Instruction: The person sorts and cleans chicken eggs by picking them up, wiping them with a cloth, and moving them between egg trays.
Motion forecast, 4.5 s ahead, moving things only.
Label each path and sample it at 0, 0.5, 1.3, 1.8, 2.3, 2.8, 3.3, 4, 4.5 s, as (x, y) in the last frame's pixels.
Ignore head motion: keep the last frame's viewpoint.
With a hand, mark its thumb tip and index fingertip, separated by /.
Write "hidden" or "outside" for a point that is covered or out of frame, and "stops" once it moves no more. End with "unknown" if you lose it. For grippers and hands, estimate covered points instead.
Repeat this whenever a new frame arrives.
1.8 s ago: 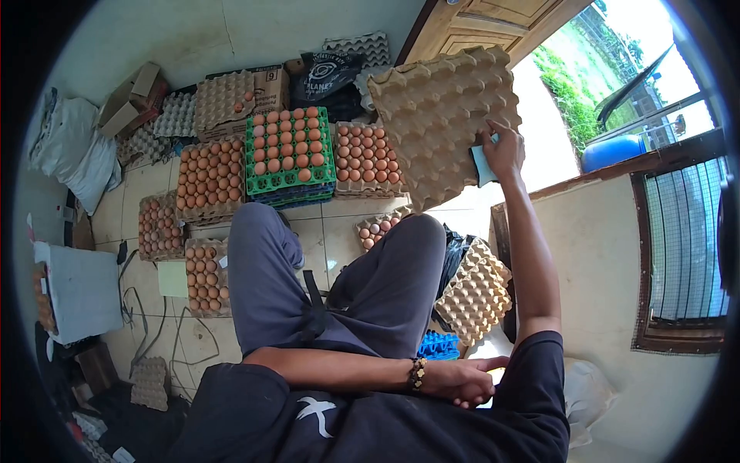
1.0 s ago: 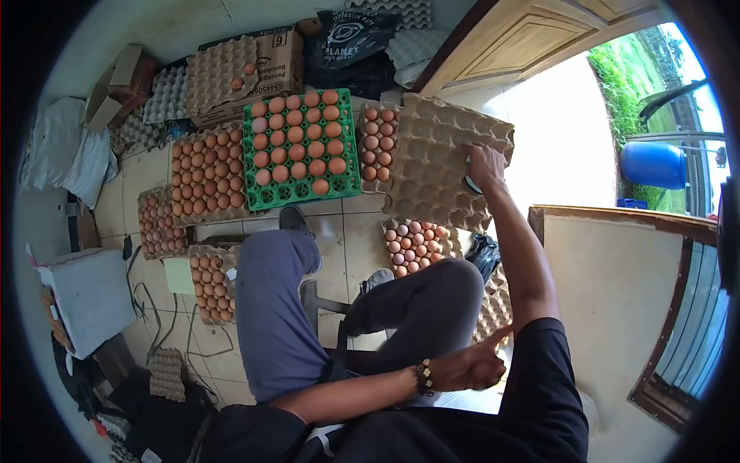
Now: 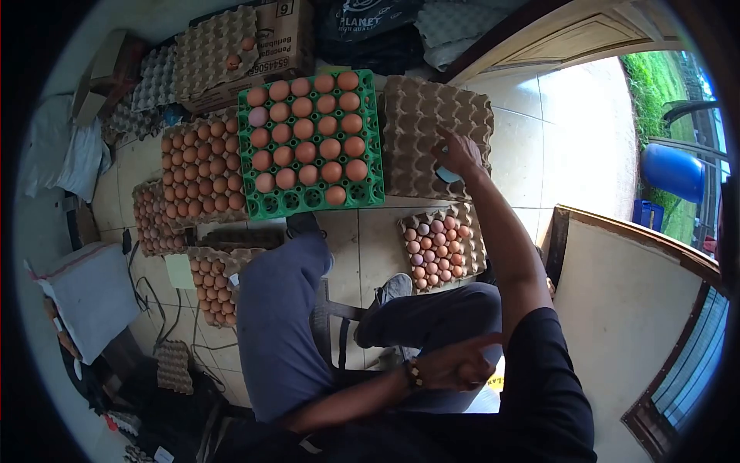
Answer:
light blue cloth with black trim: (446, 174) (488, 222) (358, 417) (363, 384) (364, 386) (356, 368) (355, 355) (388, 312) (417, 272)
brown egg: hidden (353, 303) (350, 417) (370, 393) (371, 385) (331, 308) (429, 180) (427, 172) (426, 169)
left hand: (485, 361)/(507, 339) (339, 281)/(361, 275) (363, 417)/(341, 415) (373, 414)/(363, 416) (376, 399)/(368, 396) (339, 318)/(322, 295) (431, 196)/(425, 162) (424, 170)/(430, 158) (372, 152)/(375, 142)
right hand: (434, 149)/(440, 129) (526, 230)/(508, 184) (357, 427)/(341, 392) (377, 362)/(359, 354) (375, 369)/(356, 360) (367, 340)/(360, 331) (363, 350)/(358, 340) (342, 330)/(340, 323) (427, 289)/(433, 244)

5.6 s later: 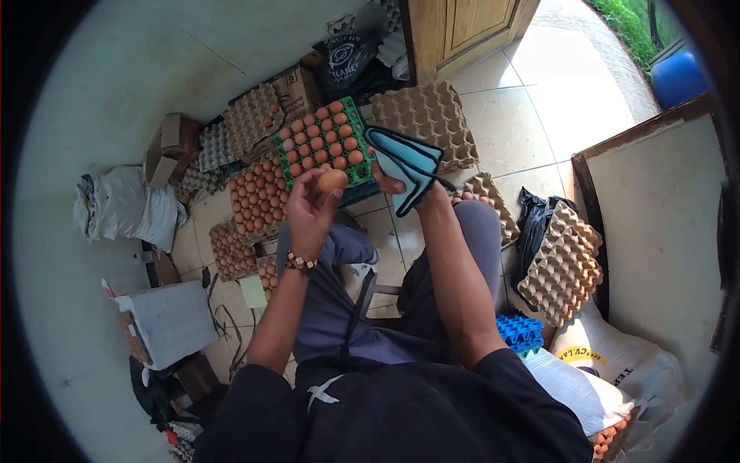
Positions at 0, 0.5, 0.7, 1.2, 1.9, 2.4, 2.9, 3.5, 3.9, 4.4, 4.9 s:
light blue cloth with black trim: (404, 166) (352, 223) (353, 228) (355, 232) (349, 235) (423, 159) (420, 155) (430, 153) (416, 162) (373, 222) (601, 382)
brown egg: (332, 181) (329, 209) (337, 213) (349, 214) (333, 215) (313, 180) (330, 184) (333, 185) (331, 179) (343, 186) (626, 359)
left hand: (340, 191)/(326, 172) (335, 227)/(319, 191) (345, 231)/(324, 197) (345, 217)/(336, 198) (346, 228)/(330, 205) (321, 185)/(314, 167) (332, 189)/(329, 176) (332, 188)/(330, 179) (335, 184)/(330, 174) (345, 201)/(338, 171) (327, 207)/(327, 193)
right hand: (397, 148)/(373, 148) (346, 198)/(334, 190) (338, 199)/(325, 197) (351, 193)/(337, 194) (340, 189)/(342, 208) (446, 125)/(429, 135) (451, 124)/(433, 131) (459, 123)/(439, 128) (428, 121)/(415, 137) (349, 193)/(347, 181) (633, 368)/(622, 360)

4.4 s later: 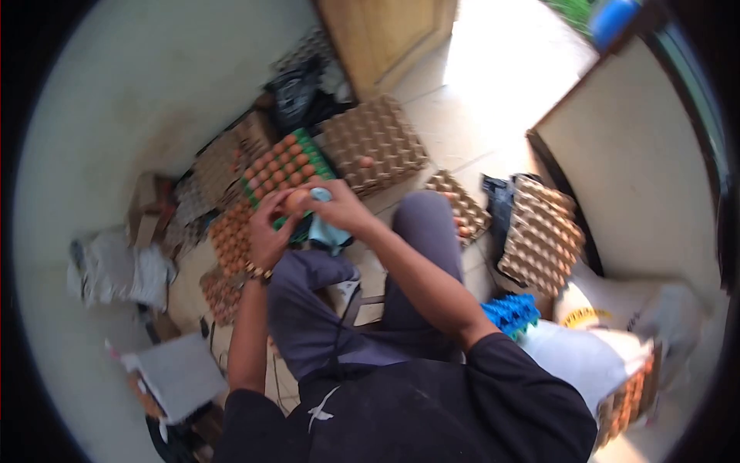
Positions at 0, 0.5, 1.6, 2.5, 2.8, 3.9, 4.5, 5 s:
light blue cloth with black trim: (327, 226) (601, 325) (627, 398) (365, 251) (349, 233) (338, 215) (337, 220) (386, 150)
brown egg: (297, 201) (620, 296) hidden hidden hidden hidden hidden hidden
brown egg: (314, 181) (314, 181) (314, 181) (314, 181) (314, 180) (326, 205) (327, 206) (310, 196)
left hand: (301, 213)/(291, 190) (296, 231)/(294, 218) (306, 237)/(304, 230) (306, 205)/(299, 195) (318, 186)/(309, 175) (327, 214)/(319, 194) (339, 218)/(324, 189) (307, 197)/(312, 185)
right hand: (300, 204)/(299, 196) (630, 300)/(616, 297) (647, 387)/(645, 393) (355, 244)/(357, 240) (350, 231)/(353, 226) (327, 184)/(325, 194) (325, 187)/(319, 197) (404, 127)/(395, 137)

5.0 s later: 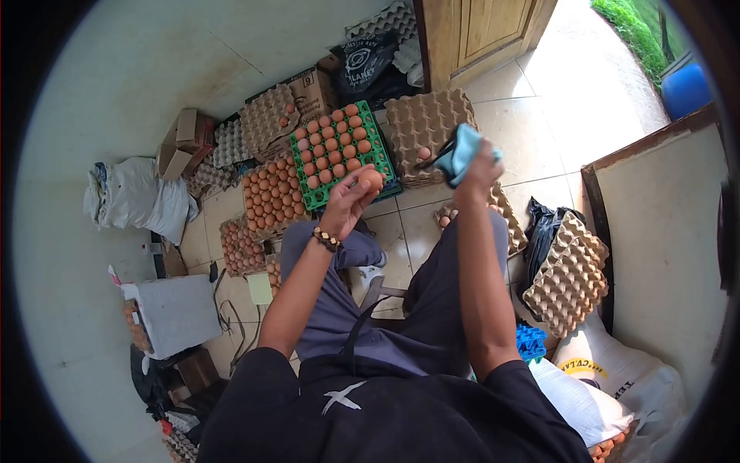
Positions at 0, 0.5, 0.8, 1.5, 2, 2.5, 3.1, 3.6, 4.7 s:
light blue cloth with black trim: (460, 155) (490, 138) (489, 141) (478, 127) (433, 137) (396, 155) (402, 157) (398, 158) (394, 213)
brown egg: (370, 181) (401, 152) (414, 154) stops
brown egg: (363, 146) (363, 146) (363, 146) (363, 146) (366, 145) (381, 144) (401, 147) (399, 147) (413, 148)
left hand: (367, 181)/(373, 168) (403, 151)/(406, 146) (416, 161)/(413, 149) (395, 145)/(396, 136) (365, 151)/(366, 139) (380, 147)/(381, 130) (403, 155)/(404, 135) (397, 136)/(395, 121) (415, 155)/(413, 141)
right hand: (486, 137)/(473, 143) (510, 133)/(501, 127) (509, 135)/(499, 127) (482, 123)/(483, 119) (437, 135)/(434, 130) (399, 136)/(395, 142) (410, 126)/(400, 136) (402, 128)/(392, 133) (366, 186)/(384, 195)

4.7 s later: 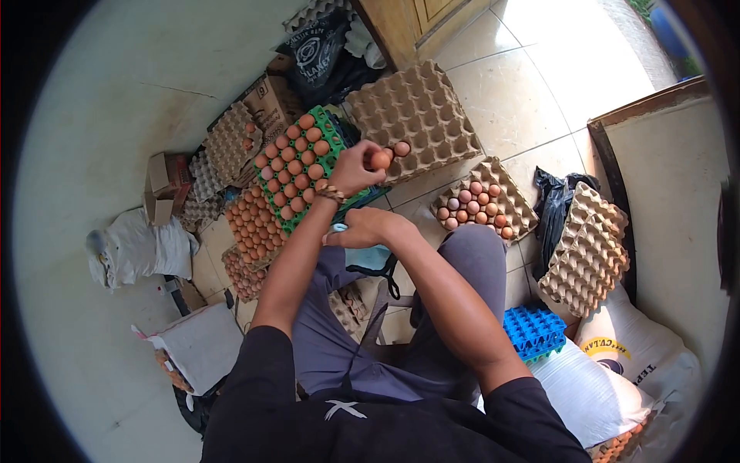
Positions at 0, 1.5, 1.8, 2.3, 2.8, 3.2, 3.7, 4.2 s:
light blue cloth with black trim: (368, 257) (367, 167) (358, 192) (356, 195) (353, 205) (357, 191) (363, 223) (366, 236)
brown egg: hidden (320, 187) (324, 187) (350, 186) (344, 186) (354, 185) (353, 152) (406, 164)
left hand: (383, 170)/(378, 152) (324, 196)/(314, 180) (329, 202)/(317, 178) (351, 204)/(335, 178) (336, 181)/(334, 162) (357, 200)/(345, 169) (358, 155)/(353, 144) (412, 171)/(409, 154)
right hand: (325, 240)/(355, 233) (373, 168)/(371, 158) (350, 177)/(351, 174) (349, 161)/(349, 168) (337, 167)/(335, 174) (354, 154)/(351, 161) (332, 192)/(346, 198) (336, 221)/(354, 223)

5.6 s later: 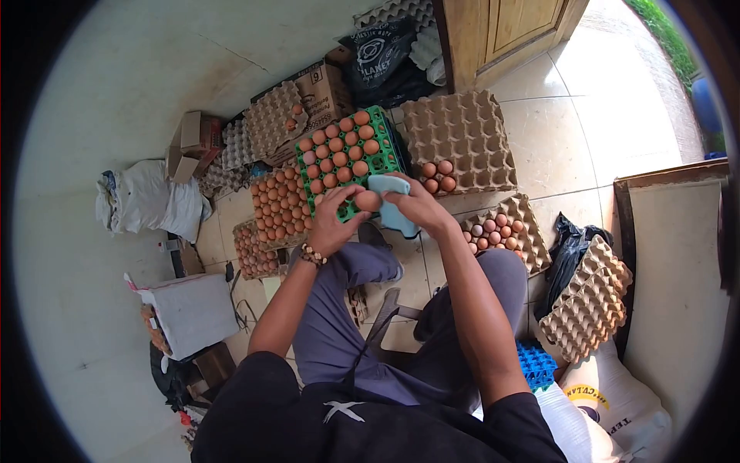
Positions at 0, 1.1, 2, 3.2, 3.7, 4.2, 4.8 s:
light blue cloth with black trim: (394, 204) (401, 203) (402, 207) (414, 212) (407, 206) (400, 211) (452, 197)
brown egg: (368, 200) (402, 190) (399, 188) (370, 171) (382, 176) (379, 182) hidden
left hand: (365, 213)/(361, 188) (400, 199)/(392, 173) (389, 176)/(391, 163) (356, 175)/(365, 157) (394, 188)/(357, 149) (387, 196)/(376, 169) (331, 182)/(328, 173)
right hand: (386, 192)/(384, 184) (402, 168)/(396, 175) (400, 170)/(392, 178) (399, 187)/(398, 150) (382, 194)/(386, 164) (379, 197)/(395, 187) (440, 177)/(460, 171)

